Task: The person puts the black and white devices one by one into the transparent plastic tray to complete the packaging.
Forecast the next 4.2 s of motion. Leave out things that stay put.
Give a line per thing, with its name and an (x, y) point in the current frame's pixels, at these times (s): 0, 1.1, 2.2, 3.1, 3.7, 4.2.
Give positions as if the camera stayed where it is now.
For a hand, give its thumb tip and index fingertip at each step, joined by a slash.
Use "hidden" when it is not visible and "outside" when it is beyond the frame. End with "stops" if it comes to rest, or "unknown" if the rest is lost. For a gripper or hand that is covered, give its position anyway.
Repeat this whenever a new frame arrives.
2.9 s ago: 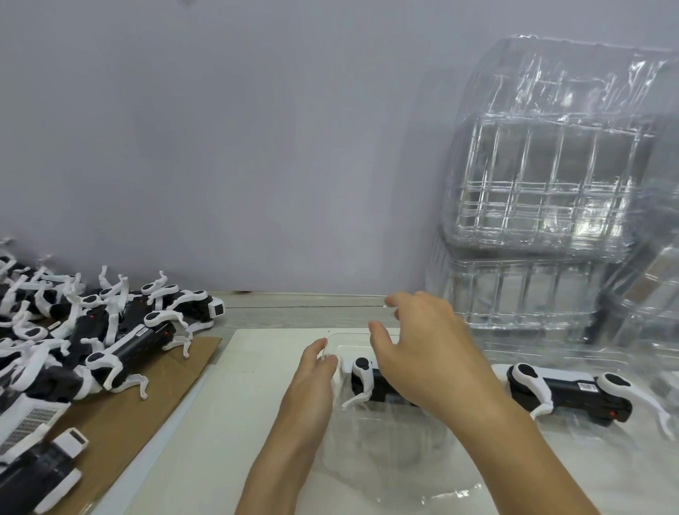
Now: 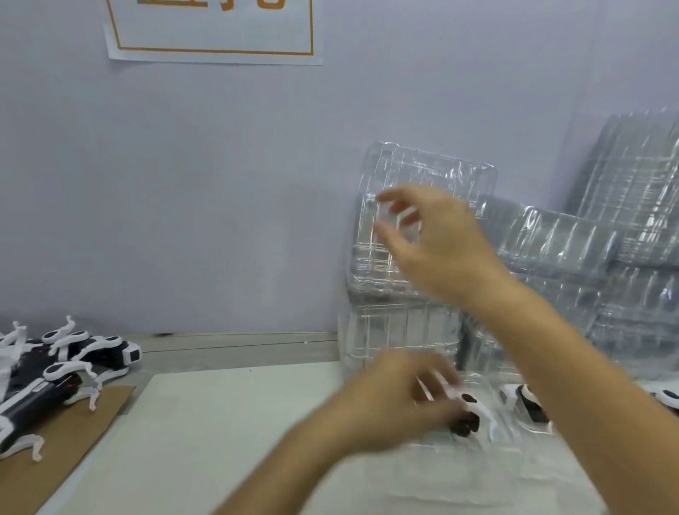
clear plastic tray: (426, 186) (403, 93) (238, 395) (238, 413) (234, 417) (219, 429)

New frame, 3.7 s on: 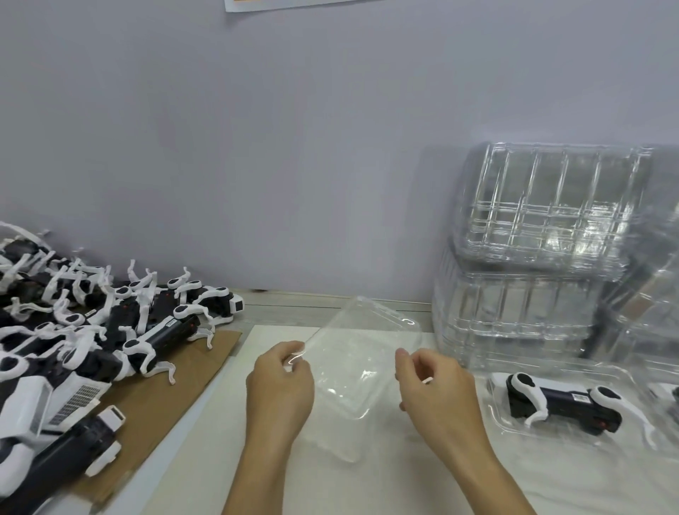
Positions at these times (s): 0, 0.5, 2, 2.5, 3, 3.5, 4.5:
clear plastic tray: (353, 370) (344, 379) (368, 396) (368, 396) (368, 396) (368, 396) (373, 391)
black and white robot dog toy: (168, 338) (168, 338) (169, 335) (331, 322) (366, 344) (380, 333) (416, 310)
left hand: (295, 357)/(302, 337) (289, 340)/(282, 318) (200, 328)/(187, 313) (348, 332)/(332, 292) (388, 355)/(370, 328) (329, 310)/(346, 309) (320, 355)/(307, 345)
right hand: (399, 349)/(409, 389) (401, 361)/(390, 333) (417, 358)/(403, 335) (422, 346)/(403, 324) (381, 344)/(379, 304) (405, 328)/(400, 316) (417, 332)/(423, 303)

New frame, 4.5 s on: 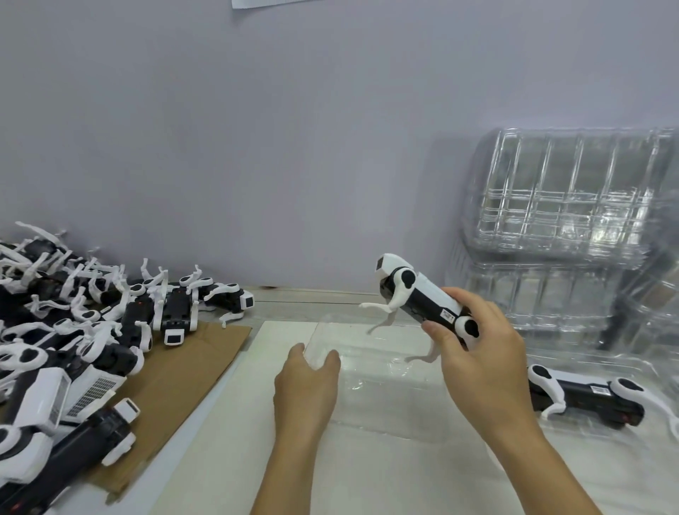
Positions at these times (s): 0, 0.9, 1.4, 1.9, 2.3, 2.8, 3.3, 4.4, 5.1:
clear plastic tray: (384, 382) (331, 375) (362, 386) (373, 407) (380, 407) (369, 415) (367, 415) (369, 411) (367, 399)
black and white robot dog toy: (426, 299) (441, 291) (447, 289) (436, 295) (426, 305) (382, 330) (361, 367) (366, 387) (369, 379)
left hand: (330, 347)/(317, 339) (303, 332)/(277, 295) (312, 350)/(268, 354) (321, 358)/(294, 339) (324, 378)/(292, 375) (316, 376)/(305, 335) (314, 376)/(314, 334) (312, 377)/(313, 334) (342, 363)/(306, 327)
right hand: (428, 323)/(434, 293) (438, 314)/(446, 293) (440, 315)/(450, 291) (431, 318)/(438, 295) (421, 330)/(424, 308) (394, 345)/(388, 325) (378, 369)/(376, 355) (395, 382)/(386, 352) (394, 353)/(389, 343)

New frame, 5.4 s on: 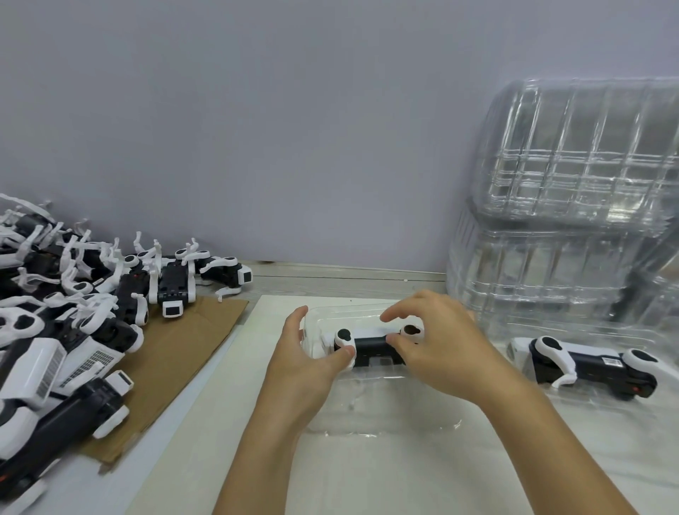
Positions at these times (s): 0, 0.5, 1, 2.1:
clear plastic tray: (377, 370) (391, 369) (374, 366) (369, 309)
black and white robot dog toy: (373, 346) (379, 347) (377, 347) (373, 300)
left hand: (351, 341)/(309, 297) (348, 330)/(352, 323) (328, 328)/(326, 342) (340, 304)/(298, 277)
right hand: (387, 329)/(376, 316) (401, 317)/(383, 312) (425, 316)/(439, 333) (436, 276)/(436, 242)

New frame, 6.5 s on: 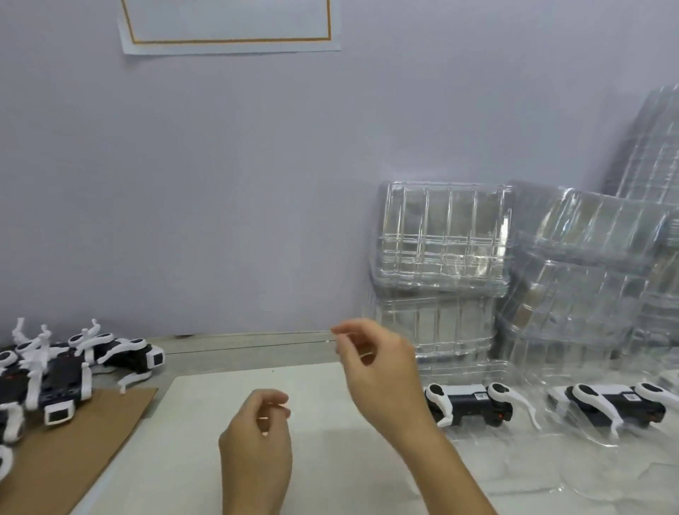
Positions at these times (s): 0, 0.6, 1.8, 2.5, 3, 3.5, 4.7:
clear plastic tray: (446, 234) (453, 225) (455, 147) (303, 341) (283, 333) (283, 335) (269, 351)

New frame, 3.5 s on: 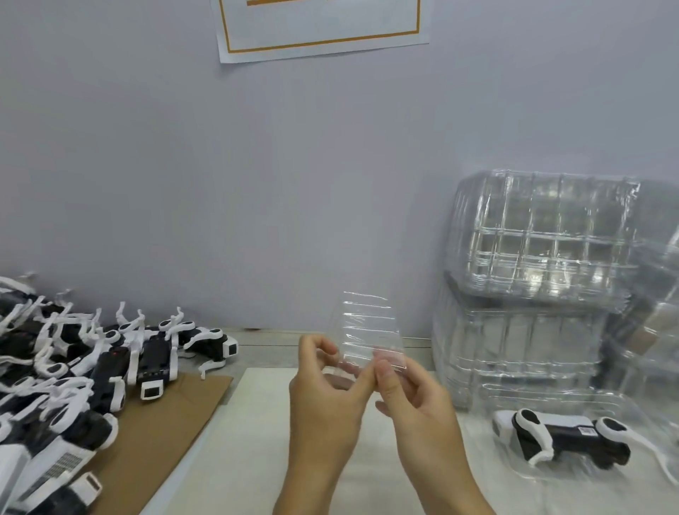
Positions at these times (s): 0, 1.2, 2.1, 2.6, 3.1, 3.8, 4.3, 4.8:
clear plastic tray: (366, 340) (358, 356) (371, 431) (376, 439) stops
black and white robot dog toy: (208, 344) (208, 344) (208, 344) (205, 342) (220, 337) (319, 336) (383, 351) (387, 357)
left hand: (386, 356)/(341, 352) (295, 341)/(288, 321) (313, 385)/(294, 373) (254, 364)/(244, 338) (236, 345)/(249, 337) (252, 349)/(275, 334) (328, 343)/(338, 332) (346, 341)/(337, 321)
right hand: (379, 366)/(364, 356) (393, 352)/(415, 316) (419, 411)/(421, 361) (405, 386)/(399, 351) (408, 386)/(400, 356) (405, 371)/(405, 336) (409, 355)/(414, 314) (430, 336)/(419, 337)

